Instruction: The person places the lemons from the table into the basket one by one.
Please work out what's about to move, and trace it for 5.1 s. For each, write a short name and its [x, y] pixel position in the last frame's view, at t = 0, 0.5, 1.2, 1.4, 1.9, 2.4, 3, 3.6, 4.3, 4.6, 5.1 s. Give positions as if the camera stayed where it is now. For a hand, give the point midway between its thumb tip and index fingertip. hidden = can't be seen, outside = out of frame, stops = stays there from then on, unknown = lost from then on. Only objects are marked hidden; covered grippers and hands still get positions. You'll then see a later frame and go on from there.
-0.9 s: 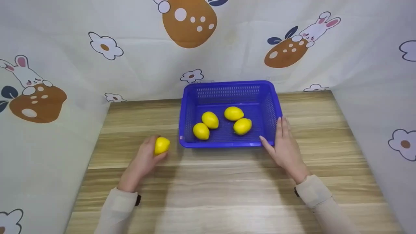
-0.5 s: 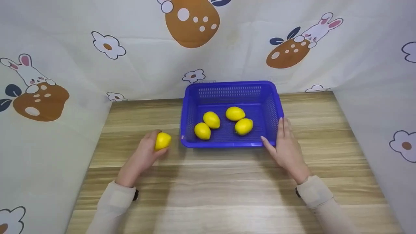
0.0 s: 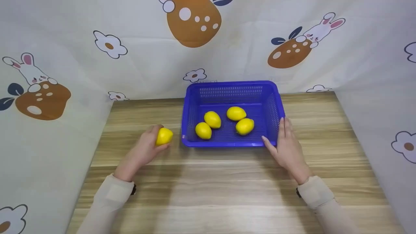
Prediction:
yellow lemon: [164, 136] [165, 133] [172, 125] [175, 123] [183, 114] [194, 108] [198, 103] [201, 98] [202, 94] [218, 114] [218, 114]
left hand: [164, 138] [166, 134] [174, 127] [177, 125] [186, 116] [195, 111] [199, 105] [201, 100] [203, 95] stops

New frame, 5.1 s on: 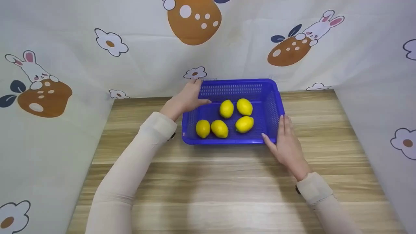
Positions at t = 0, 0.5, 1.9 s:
left hand: [204, 92] [198, 99] [200, 123]

